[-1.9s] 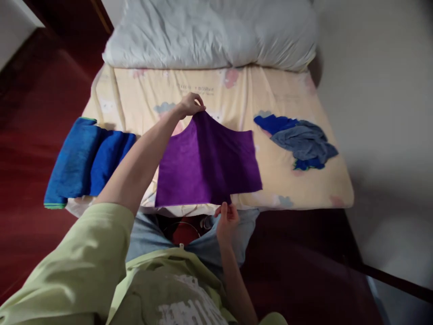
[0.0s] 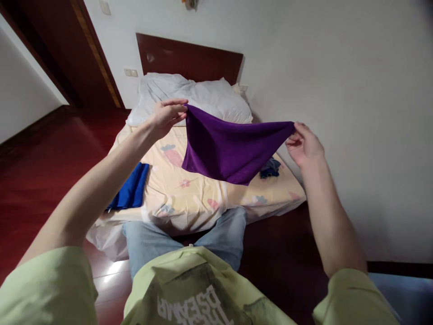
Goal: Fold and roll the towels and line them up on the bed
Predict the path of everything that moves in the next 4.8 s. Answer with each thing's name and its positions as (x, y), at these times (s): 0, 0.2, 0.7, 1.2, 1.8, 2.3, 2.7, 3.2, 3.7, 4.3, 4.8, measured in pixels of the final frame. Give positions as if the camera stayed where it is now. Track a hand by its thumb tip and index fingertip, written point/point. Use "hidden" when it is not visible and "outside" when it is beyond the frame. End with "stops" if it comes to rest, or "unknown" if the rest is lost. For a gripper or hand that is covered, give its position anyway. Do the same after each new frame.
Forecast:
purple towel: (229, 147) (229, 146) (218, 145) (211, 165) (198, 133) (191, 185) (191, 186) (191, 189) stops
left hand: (186, 108)/(185, 103) (186, 107)/(182, 106) (180, 111)/(173, 111) (157, 137)/(155, 134) (153, 110)/(151, 109) (166, 203)/(164, 200) (164, 206)/(161, 209) (161, 207)/(158, 211) (161, 212)/(160, 215) stops
right hand: (291, 124)/(302, 128) (290, 123)/(301, 131) (281, 131)/(289, 131) (273, 151)/(279, 148) (242, 125)/(248, 125) (217, 200)/(222, 201) (219, 203)/(221, 206) (220, 208)/(222, 209) (211, 185)/(213, 184) (209, 171)/(211, 172) (209, 176)/(209, 172)

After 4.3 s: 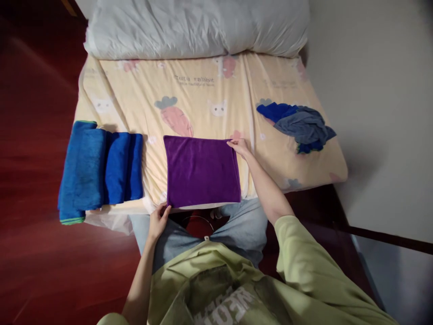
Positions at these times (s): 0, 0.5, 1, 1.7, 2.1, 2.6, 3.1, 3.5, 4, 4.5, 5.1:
left hand: (171, 206)/(171, 204) (170, 208)/(170, 204) (168, 208)/(165, 204) (168, 211)/(170, 204) (168, 211)/(168, 204) (167, 210)/(168, 204) (167, 211)/(168, 205) (167, 212)/(170, 207) (175, 210)/(174, 206) (241, 191)/(240, 191) (240, 190)/(238, 190)
right hand: (226, 142)/(228, 144) (229, 154)/(229, 147) (245, 206)/(245, 200) (240, 201)/(238, 197) (240, 204)/(238, 196) (243, 203)/(239, 198) (243, 204)/(237, 201) (243, 203)/(235, 201) (229, 147)/(229, 145) (229, 143)/(229, 145) (232, 140)/(231, 142)

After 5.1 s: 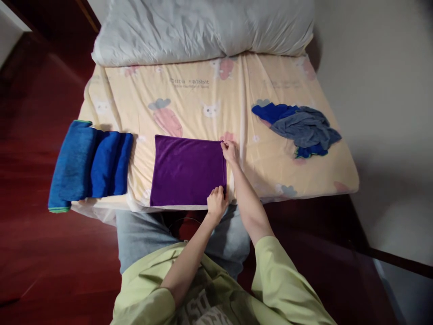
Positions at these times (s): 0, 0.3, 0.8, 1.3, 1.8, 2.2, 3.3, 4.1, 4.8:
left hand: (224, 194)/(223, 193) (222, 194)/(222, 192) (226, 195)/(228, 195) (228, 199)/(230, 198) (163, 150)/(159, 143) (168, 143)/(164, 142) (159, 138)/(161, 138) (156, 133)/(156, 132) (153, 201)/(150, 194)
right hand: (221, 142)/(220, 144) (220, 143)/(219, 144) (220, 133)/(219, 138) (221, 137)/(219, 138) (221, 142)/(221, 139) (222, 142)/(220, 143) (223, 142)/(221, 143) (223, 142)/(222, 143) (229, 193)/(229, 190)

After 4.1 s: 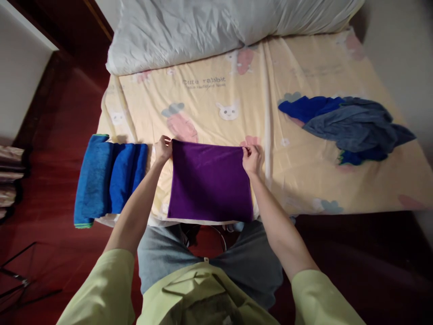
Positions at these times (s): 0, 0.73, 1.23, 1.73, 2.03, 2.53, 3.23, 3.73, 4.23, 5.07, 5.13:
purple towel: (210, 181) (211, 183) (210, 187) (210, 190) (209, 189) (209, 188) (209, 187) (210, 188) (209, 183) stops
left hand: (171, 141)/(171, 140) (171, 217)/(167, 207) (171, 221)/(170, 215) (168, 222)/(166, 216) (167, 223)/(174, 213) (171, 221)/(182, 210) (172, 221)/(182, 211) (172, 220)/(181, 211) (171, 212)/(174, 205) (168, 212)/(171, 206) (168, 211)/(171, 205)
right hand: (245, 148)/(243, 149) (255, 209)/(254, 205) (245, 222)/(249, 217) (251, 219)/(254, 218) (250, 225)/(245, 216) (242, 221)/(234, 207) (256, 225)/(243, 217) (257, 223)/(245, 216) (257, 212)/(254, 205) (253, 217)/(253, 209) (253, 215)/(253, 207)

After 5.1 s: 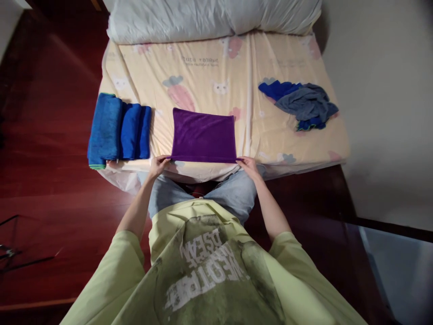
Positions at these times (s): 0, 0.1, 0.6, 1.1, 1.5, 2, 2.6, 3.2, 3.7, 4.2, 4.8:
left hand: (171, 157)/(171, 158) (171, 157)/(171, 157) (172, 150)/(172, 151) (171, 148)/(171, 150) (171, 148)/(171, 150) (172, 149)/(172, 150) (175, 152)/(178, 149) (181, 158)/(183, 149) (173, 152)/(177, 148) (173, 148)/(173, 149) (173, 141)/(171, 143)
right hand: (236, 160)/(236, 159) (236, 159)/(236, 158) (235, 152)/(238, 158) (234, 149)/(236, 155) (234, 150)/(236, 154) (235, 151)/(236, 154) (234, 154)/(230, 154) (233, 159)/(227, 152) (237, 159)/(230, 150) (235, 153)/(233, 152) (234, 144)/(235, 152)

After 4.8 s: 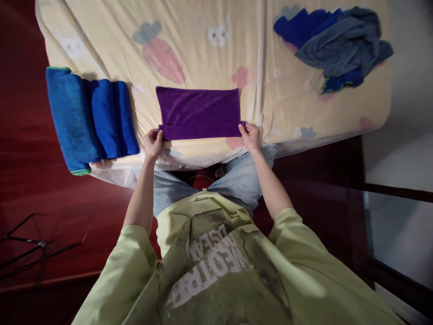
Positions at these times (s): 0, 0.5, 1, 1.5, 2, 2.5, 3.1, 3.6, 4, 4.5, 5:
purple towel: (201, 115) (200, 115) (199, 114) (200, 114) (200, 114) (200, 114) (200, 127) stops
left hand: (162, 129)/(161, 131) (163, 129)/(161, 132) (162, 130)/(161, 132) (162, 132)/(160, 134) (163, 135)/(159, 132) (173, 143)/(176, 129) (165, 150)/(174, 141) (164, 142)/(163, 139) (162, 134)/(160, 134) (163, 133)/(160, 128) (167, 145)/(173, 134)
right hand: (240, 124)/(240, 132) (238, 120)/(240, 130) (238, 121)/(241, 131) (238, 125)/(240, 128) (239, 126)/(242, 123) (233, 138)/(227, 127) (242, 142)/(229, 136) (238, 137)/(235, 133) (236, 125)/(237, 130) (233, 126)/(236, 127) (233, 138)/(225, 130)

